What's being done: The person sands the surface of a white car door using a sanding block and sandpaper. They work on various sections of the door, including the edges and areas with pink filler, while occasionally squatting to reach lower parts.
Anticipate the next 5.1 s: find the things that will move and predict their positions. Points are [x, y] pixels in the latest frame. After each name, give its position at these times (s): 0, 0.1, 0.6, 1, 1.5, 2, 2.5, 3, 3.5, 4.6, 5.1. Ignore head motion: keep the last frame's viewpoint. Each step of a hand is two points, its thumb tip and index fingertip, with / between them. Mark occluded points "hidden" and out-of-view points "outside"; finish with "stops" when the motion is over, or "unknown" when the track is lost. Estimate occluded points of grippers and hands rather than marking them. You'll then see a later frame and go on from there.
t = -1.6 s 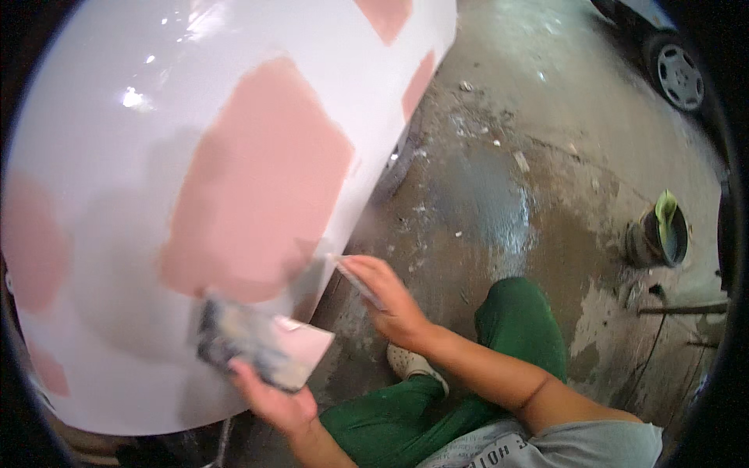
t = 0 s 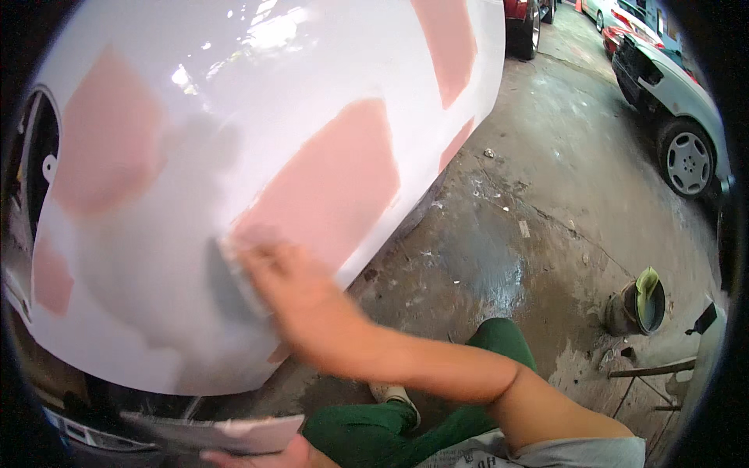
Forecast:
dark mottled metal filler spreader: [217, 434] [263, 379] [247, 395] [235, 389] [231, 391] [377, 296] [425, 316] [473, 322] [625, 102] [540, 303] [484, 323]
pinkish gray metal filler spreader: [243, 275] [379, 134] [287, 214] [272, 213] [360, 305] [453, 290] [472, 348] [547, 351] [677, 178] [599, 308] [541, 346]
left hand: [202, 447]/[189, 398] [262, 405]/[226, 372] [243, 420]/[216, 384] [234, 414]/[205, 387] [225, 419]/[204, 382] [363, 310]/[356, 293] [418, 312]/[411, 314] [467, 312]/[472, 314] [610, 64]/[596, 108] [543, 288]/[528, 303] [485, 307]/[477, 321]
right hand: [280, 285]/[257, 243] [394, 169]/[374, 133] [339, 229]/[296, 195] [263, 248]/[235, 207] [360, 329]/[337, 307] [451, 302]/[456, 279] [467, 353]/[480, 343] [523, 406]/[538, 314] [702, 273]/[675, 146] [614, 306]/[602, 315] [555, 344]/[543, 353]

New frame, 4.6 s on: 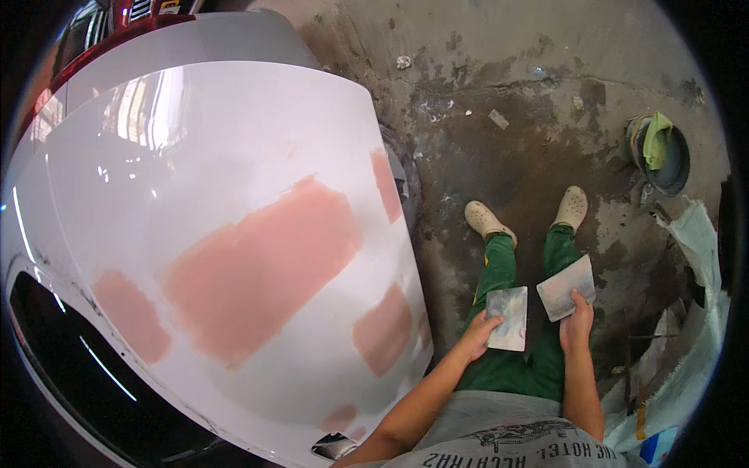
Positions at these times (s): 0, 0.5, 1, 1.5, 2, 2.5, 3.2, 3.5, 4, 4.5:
dark mottled metal filler spreader: [507, 318] [488, 319] [482, 323] [484, 320] [487, 291] outside hidden hidden outside outside
pinkish gray metal filler spreader: [566, 288] [539, 297] [538, 301] [541, 299] [567, 286] hidden hidden hidden hidden hidden
left hand: [503, 316]/[505, 309] [483, 316]/[488, 311] [479, 319]/[482, 316] [481, 317]/[483, 313] [476, 287]/[477, 274] outside unknown
right hand: [576, 291]/[577, 279] [546, 300]/[547, 293] [546, 303]/[546, 299] [549, 300]/[548, 295] [564, 294]/[572, 275] unknown

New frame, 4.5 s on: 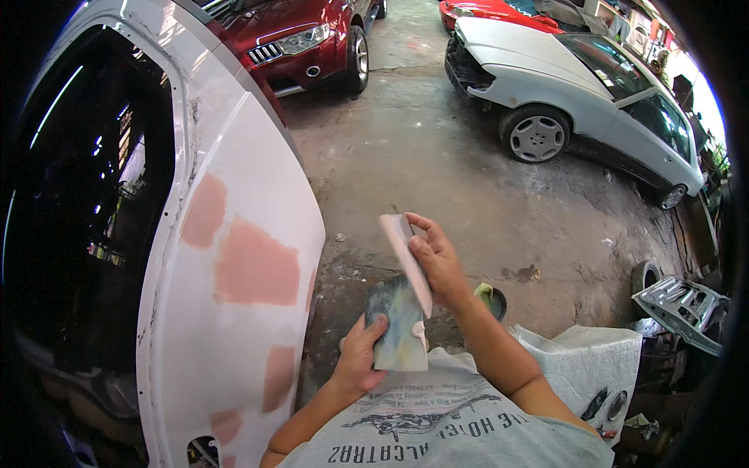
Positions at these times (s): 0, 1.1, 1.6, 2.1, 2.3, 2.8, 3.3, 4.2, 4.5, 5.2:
dark mottled metal filler spreader: [397, 325] [379, 313] [324, 291] [285, 396] [271, 425] [279, 463] outside outside outside outside
pinkish gray metal filler spreader: [406, 262] [437, 289] [423, 337] [375, 402] [350, 448] outside outside outside outside [223, 432]
left hand: [381, 316]/[393, 307] [372, 297]/[380, 284] [303, 293]/[308, 272] [268, 386]/[277, 386] [262, 410]/[271, 411] [257, 449]/[275, 452] outside outside outside outside
right hand: [410, 238]/[407, 217] [438, 288]/[440, 244] [431, 329]/[433, 293] [373, 398]/[368, 386] [345, 443]/[343, 426] outside outside outside outside [233, 435]/[226, 429]

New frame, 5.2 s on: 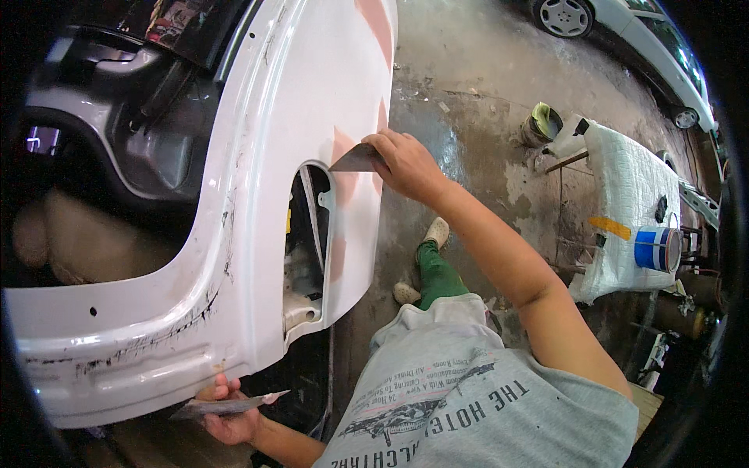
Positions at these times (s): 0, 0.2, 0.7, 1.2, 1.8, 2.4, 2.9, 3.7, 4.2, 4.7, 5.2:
dark mottled metal filler spreader: [229, 405] [231, 412] [231, 413] [230, 410] [226, 407] [221, 396] [305, 316] [545, 361] [571, 413] [580, 428] [572, 414]
pinkish gray metal filler spreader: [357, 159] [359, 160] [368, 203] [371, 212] [367, 235] [365, 286] [454, 282] [560, 411] [581, 416] [571, 438] [573, 453]
left hand: [206, 422]/[200, 385] [208, 422]/[211, 402] [205, 420]/[216, 409] [203, 419]/[210, 405] [201, 419]/[203, 391] [196, 411]/[199, 377] [282, 332]/[269, 297] [543, 366]/[545, 350] [570, 415]/[574, 403] [583, 428]/[588, 412] [572, 418]/[574, 402]
right hand: [375, 159]/[369, 142] [377, 160]/[370, 142] [374, 198]/[369, 175] [378, 206]/[374, 176] [373, 229]/[367, 199] [369, 281]/[361, 253] [460, 295]/[467, 283] [538, 419]/[558, 423] [584, 426]/[590, 418] [579, 439]/[584, 429] [558, 456]/outside

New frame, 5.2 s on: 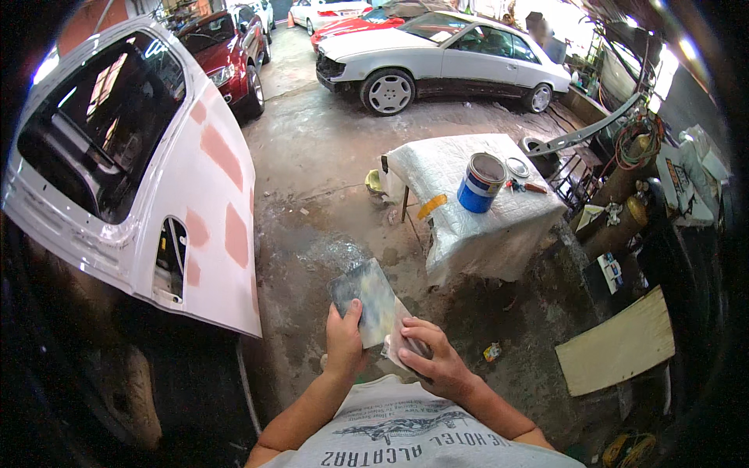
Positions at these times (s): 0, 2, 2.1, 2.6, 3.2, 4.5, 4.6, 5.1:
dark mottled metal filler spreader: [365, 303] [336, 364] [348, 375] [330, 410] [456, 412] [521, 443] [519, 445] [486, 388]
pinkish gray metal filler spreader: [404, 342] [405, 336] [354, 334] [288, 429] outside [477, 399] [471, 399] [488, 422]
left hand: [356, 300]/[357, 291] [335, 373]/[326, 357] [351, 382]/[340, 366] [309, 437]/[311, 426] outside/[400, 461] [503, 408]/[462, 386] [496, 409]/[455, 385] [503, 429]/[477, 398]
right hand: [405, 365]/[396, 354] [419, 324]/[413, 320] [381, 331]/[373, 327] [346, 448]/[347, 459] [484, 405]/[468, 396] [530, 440]/[521, 443] [527, 446]/[519, 449] [493, 395]/[490, 382]

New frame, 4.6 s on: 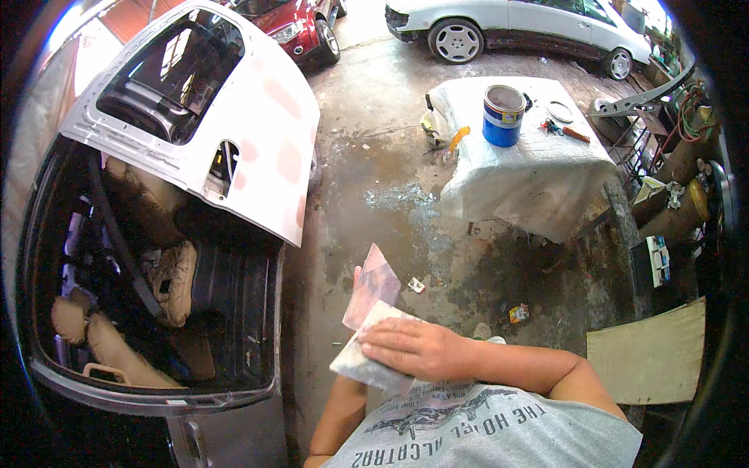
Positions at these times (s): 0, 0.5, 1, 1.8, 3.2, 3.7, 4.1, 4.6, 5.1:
dark mottled metal filler spreader: [377, 349] [391, 280] [376, 312] [379, 315] [432, 296] [425, 285] [418, 296] [384, 344] [381, 323]
pinkish gray metal filler spreader: [373, 285] [377, 316] [376, 273] [373, 279] [373, 311] [370, 322] [379, 306] [391, 286] [387, 282]
left hand: [392, 307]/[369, 269] [394, 336]/[372, 282] [380, 317]/[370, 290] [402, 319]/[386, 277] [349, 314]/[363, 304] [349, 323]/[354, 307] [410, 321]/[387, 282] [407, 320]/[386, 276] [398, 320]/[382, 278]
right hand: [395, 364]/[368, 347] [407, 298]/[388, 270] [398, 326]/[377, 307] [399, 329]/[379, 309] [431, 307]/[420, 283] [438, 300]/[418, 273] [415, 315]/[406, 290] [404, 344]/[376, 336] [396, 329]/[377, 314]

